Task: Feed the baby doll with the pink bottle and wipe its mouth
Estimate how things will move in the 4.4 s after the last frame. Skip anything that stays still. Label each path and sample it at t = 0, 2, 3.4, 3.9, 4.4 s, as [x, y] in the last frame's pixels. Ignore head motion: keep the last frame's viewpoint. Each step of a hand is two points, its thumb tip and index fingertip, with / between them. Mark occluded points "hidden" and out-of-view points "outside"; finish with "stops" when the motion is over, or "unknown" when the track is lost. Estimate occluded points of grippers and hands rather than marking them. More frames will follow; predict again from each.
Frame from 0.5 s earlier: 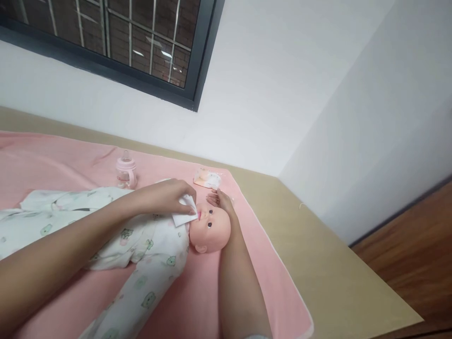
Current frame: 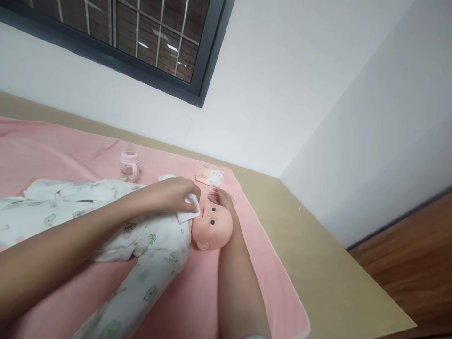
white folded wipe: [189, 210] [198, 206] [192, 204] [196, 205] [199, 209]
left hand: [195, 209]/[191, 211] [202, 206]/[204, 209] [196, 204]/[194, 206] [200, 204]/[200, 207] [203, 207]/[203, 209]

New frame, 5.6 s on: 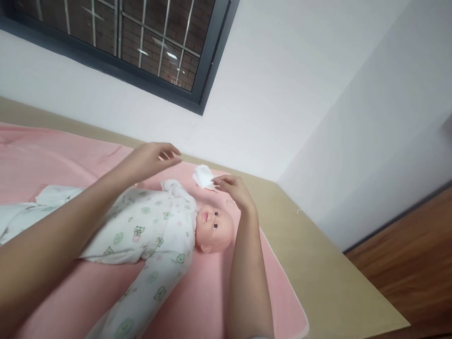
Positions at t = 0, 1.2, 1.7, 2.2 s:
white folded wipe: [204, 176] [208, 198] stops
pink baby bottle: [136, 171] [136, 171] [140, 165] [143, 158]
clear bottle cap: hidden hidden [232, 201] [241, 192]
left hand: [182, 161]/[178, 159] [135, 156]/[128, 147] unknown
right hand: [216, 180]/[212, 182] [234, 194]/[232, 193] [229, 203]/[236, 196] [233, 193]/[243, 188]

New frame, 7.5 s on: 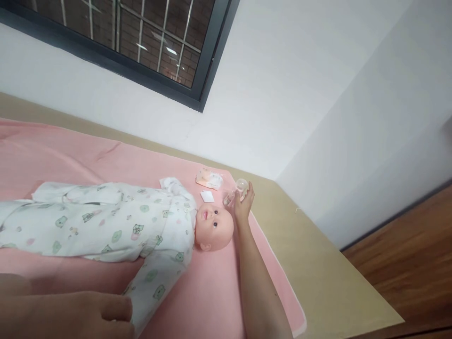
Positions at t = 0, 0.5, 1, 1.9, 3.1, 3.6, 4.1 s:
pink baby bottle: [234, 196] [234, 197] [236, 185] [191, 177] hidden hidden [135, 170]
clear bottle cap: [242, 186] [241, 187] [247, 178] [210, 167] [230, 202] stops
right hand: [238, 193]/[250, 184] [233, 192]/[247, 186] [237, 183]/[252, 177] [188, 180]/[207, 161] [228, 206]/[236, 196] unknown

